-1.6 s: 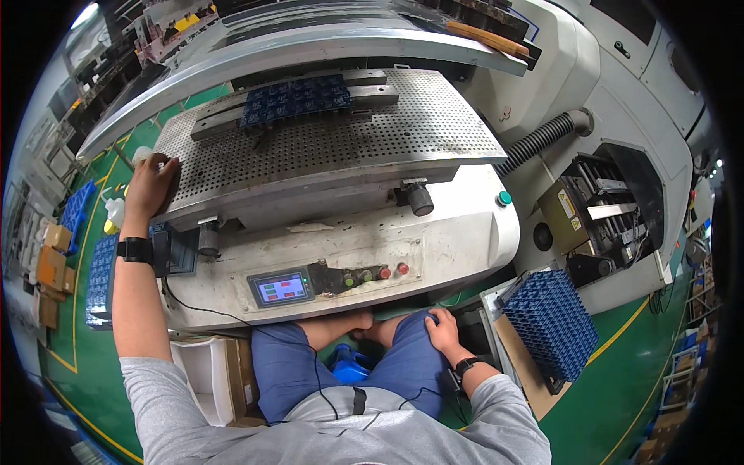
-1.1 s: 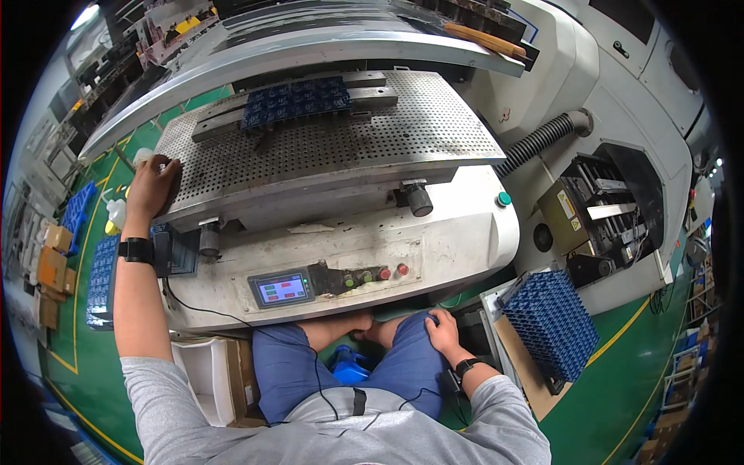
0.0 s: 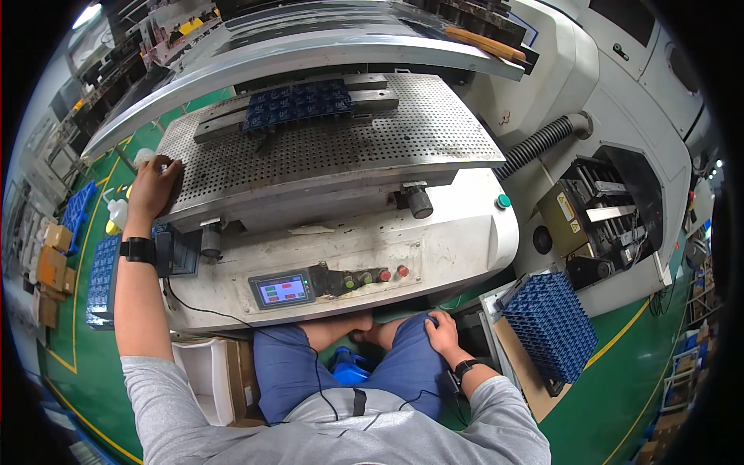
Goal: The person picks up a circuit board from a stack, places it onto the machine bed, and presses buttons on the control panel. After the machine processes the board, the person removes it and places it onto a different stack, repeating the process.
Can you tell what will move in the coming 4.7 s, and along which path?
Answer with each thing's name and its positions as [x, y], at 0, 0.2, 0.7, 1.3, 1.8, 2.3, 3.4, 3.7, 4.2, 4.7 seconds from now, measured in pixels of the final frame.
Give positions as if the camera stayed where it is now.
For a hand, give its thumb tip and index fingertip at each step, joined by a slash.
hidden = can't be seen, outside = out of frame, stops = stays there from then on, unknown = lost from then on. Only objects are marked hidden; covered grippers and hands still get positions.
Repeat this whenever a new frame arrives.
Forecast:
blue circuit board: hidden hidden hidden hidden hidden hidden [577, 370] [632, 340] [614, 224] [601, 213]
left hand: [176, 163]/[167, 162] [177, 162]/[167, 161] [178, 163]/[168, 161] [166, 165]/[162, 160] [164, 155]/[162, 154] [162, 157]/[157, 151] [164, 159]/[161, 156] [164, 160]/[161, 160] [164, 168]/[166, 160] [165, 170]/[165, 163]
right hand: [426, 322]/[430, 314] [426, 322]/[430, 314] [426, 321]/[430, 314] [422, 321]/[429, 313] [558, 321]/[566, 315] [581, 372]/[577, 378] [587, 369]/[587, 372] [634, 353]/[629, 357] [617, 245]/[614, 249] [606, 235]/[602, 237]

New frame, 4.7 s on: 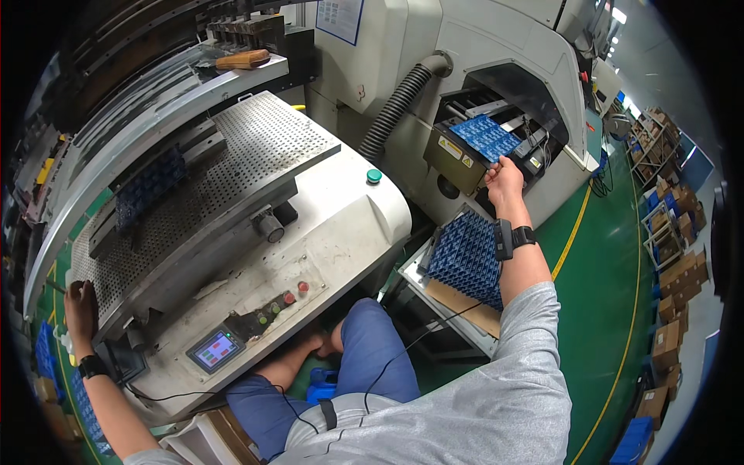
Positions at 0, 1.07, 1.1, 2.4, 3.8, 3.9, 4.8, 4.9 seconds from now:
left hand: [86, 289]/[84, 283] [84, 290]/[82, 288] [84, 291]/[82, 287] [95, 275]/[87, 279] stops
right hand: [501, 155]/[498, 159] [423, 230]/[420, 234] [399, 265]/[399, 269] [414, 406]/[414, 398] [411, 408]/[408, 402] stops

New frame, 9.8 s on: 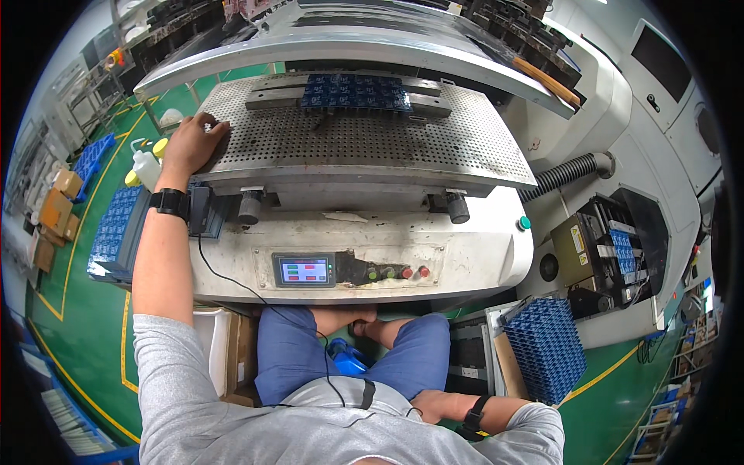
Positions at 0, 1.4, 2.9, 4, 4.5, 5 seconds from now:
left hand: [224, 124]/[210, 122] [221, 122]/[207, 121] [214, 124]/[205, 125] [212, 126]/[203, 125] [203, 123]/[197, 122] [192, 125]/[187, 120]
right hand: [411, 423]/[414, 417] [409, 435]/[405, 423] [409, 427]/[405, 421] [405, 416]/[405, 414] [413, 439]/[396, 429] [412, 438]/[401, 429]

